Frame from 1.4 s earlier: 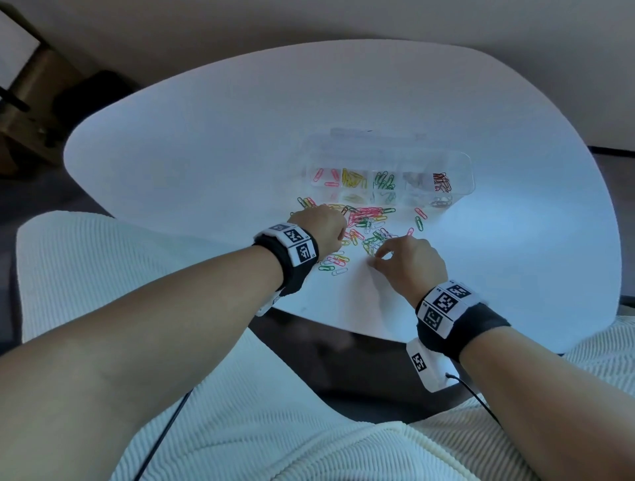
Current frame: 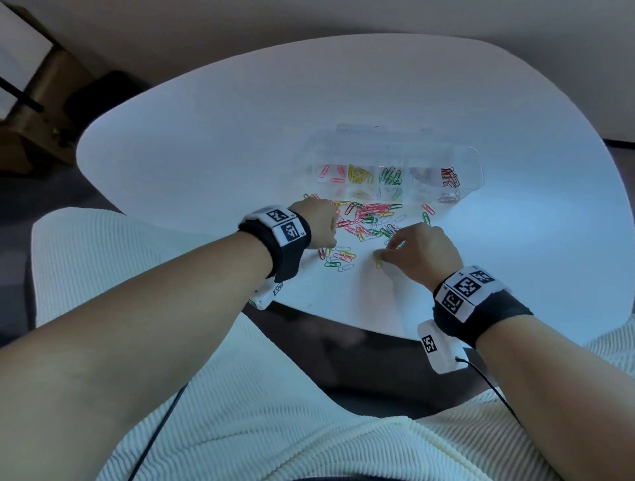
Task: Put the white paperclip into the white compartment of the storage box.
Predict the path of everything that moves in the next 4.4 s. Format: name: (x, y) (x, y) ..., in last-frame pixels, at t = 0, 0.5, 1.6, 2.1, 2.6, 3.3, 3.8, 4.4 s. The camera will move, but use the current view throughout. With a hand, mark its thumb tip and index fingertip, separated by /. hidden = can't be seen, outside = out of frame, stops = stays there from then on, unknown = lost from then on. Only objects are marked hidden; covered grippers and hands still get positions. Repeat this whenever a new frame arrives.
bunch of yellow paperclips: hidden hidden hidden hidden hidden (351, 151) (331, 176) (354, 162)
left hand: (330, 237)/(330, 239) (326, 244)/(321, 241) (314, 192)/(315, 200) (304, 225)/(307, 225) (335, 219)/(327, 223) (354, 148)/(352, 157) (338, 163)/(342, 169) (360, 125)/(360, 141)
right hand: (379, 252)/(390, 252) (383, 255)/(393, 255) (380, 242)/(383, 235) (366, 243)/(367, 244) (364, 250)/(381, 250) (392, 188)/(404, 179) (373, 158)/(374, 163) (401, 117)/(389, 137)

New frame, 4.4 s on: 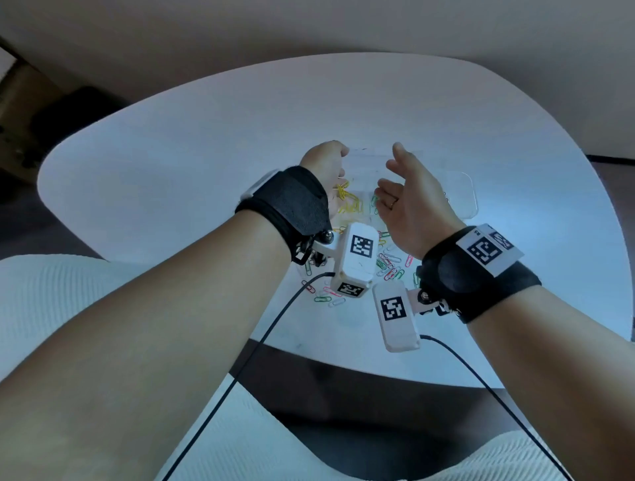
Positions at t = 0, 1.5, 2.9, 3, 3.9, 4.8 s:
left hand: (348, 152)/(348, 167) (328, 236)/(336, 229) (316, 254)/(318, 257) (320, 253)/(318, 253) (338, 194)/(334, 215) (335, 192)/(345, 206)
right hand: (390, 146)/(378, 164) (363, 256)/(364, 255) (388, 237)/(380, 241) (381, 241)/(379, 242) (375, 242)/(379, 242) (389, 223)/(398, 214)

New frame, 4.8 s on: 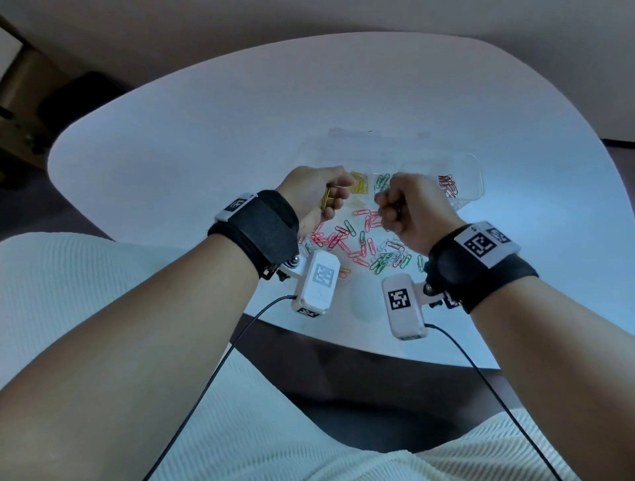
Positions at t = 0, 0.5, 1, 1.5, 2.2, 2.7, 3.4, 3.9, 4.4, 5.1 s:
bunch of yellow paperclips: (325, 199) (311, 187) hidden hidden hidden hidden hidden hidden hidden hidden
left hand: (340, 174)/(350, 187) (325, 142)/(335, 170) (353, 129)/(350, 152) (360, 248)/(362, 246) (350, 250)/(362, 244) (335, 228)/(340, 231) (324, 215)/(342, 228) (323, 236)/(323, 232) (329, 239)/(327, 236) (332, 208)/(323, 207)
right hand: (394, 204)/(403, 195) (360, 138)/(361, 150) (432, 175)/(427, 176) (417, 238)/(408, 236) (371, 247)/(387, 243) (406, 227)/(407, 244) (368, 246)/(374, 249) (360, 260)/(371, 261) (397, 242)/(415, 242) (369, 246)/(373, 248)

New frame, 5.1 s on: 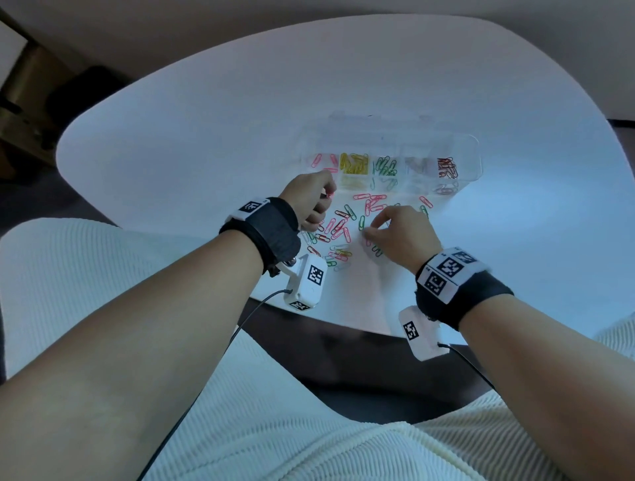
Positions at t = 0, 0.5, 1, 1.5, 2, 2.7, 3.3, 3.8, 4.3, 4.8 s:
bunch of pink paperclips: (326, 195) (329, 180) hidden hidden hidden hidden hidden hidden hidden hidden
bunch of pink paperclips: hidden hidden hidden hidden (387, 203) (327, 156) hidden hidden hidden hidden
left hand: (332, 190)/(322, 189) (330, 179)/(335, 171) (334, 207)/(328, 213) (334, 232)/(325, 225) (337, 192)/(335, 193) (292, 146)/(299, 148) (319, 122)/(315, 142) (336, 224)/(339, 220) (333, 224)/(344, 213) (331, 218)/(348, 200)
right hand: (369, 228)/(373, 231) (366, 234)/(374, 225) (367, 247)/(381, 244) (367, 225)/(374, 235) (381, 197)/(388, 191) (331, 141)/(332, 139) (379, 127)/(374, 131) (388, 212)/(372, 212) (379, 226)/(379, 223) (387, 213)/(391, 224)

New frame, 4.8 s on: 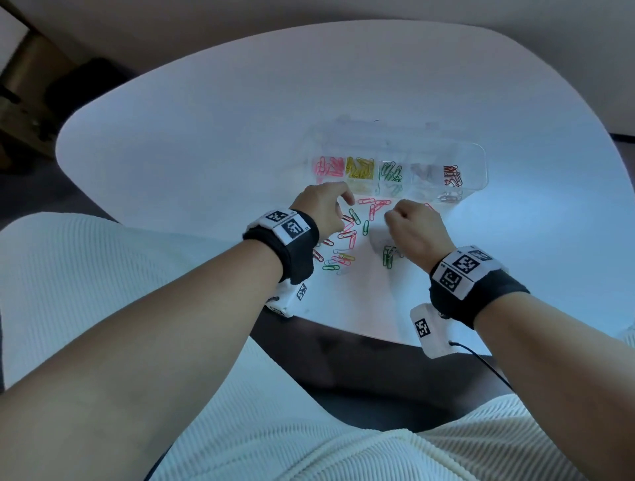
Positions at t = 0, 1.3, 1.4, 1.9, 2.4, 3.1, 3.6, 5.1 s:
left hand: (335, 222)/(352, 205) (336, 224)/(336, 222) (338, 228)/(334, 223) (343, 208)/(331, 219) (343, 196)/(347, 195) (355, 208)/(352, 211) (357, 195)/(346, 209) (381, 217)/(371, 215)
right hand: (391, 219)/(396, 230) (370, 245)/(362, 242) (369, 246)/(365, 246) (385, 220)/(384, 228) (402, 204)/(386, 208) (387, 222)/(392, 221) (386, 229)/(394, 235) (400, 209)/(400, 221)

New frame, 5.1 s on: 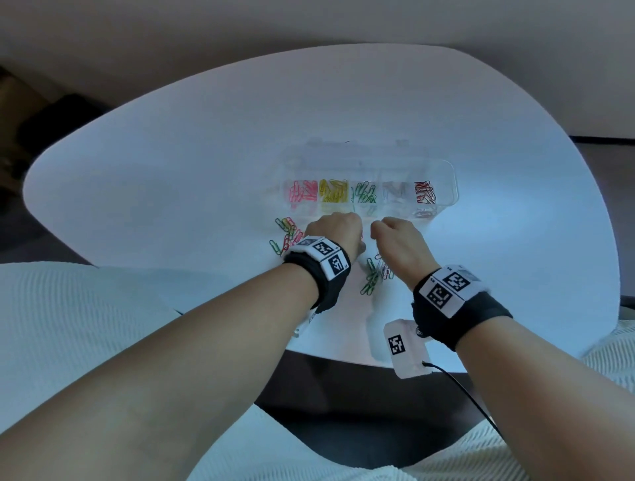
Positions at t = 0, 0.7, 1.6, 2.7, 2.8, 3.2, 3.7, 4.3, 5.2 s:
left hand: (358, 238)/(348, 237) (295, 183)/(285, 190) (278, 165)/(285, 167) (280, 241)/(279, 241) (282, 246)/(278, 241) (281, 246)/(283, 245) (283, 235)/(281, 232) (276, 213)/(271, 215) (302, 266)/(310, 259)
right hand: (375, 229)/(376, 242) (358, 179)/(356, 183) (298, 138)/(312, 164) (322, 255)/(318, 254) (326, 251)/(324, 255) (328, 258)/(330, 260) (331, 260)/(338, 263) (338, 252)/(349, 264) (322, 238)/(324, 238)

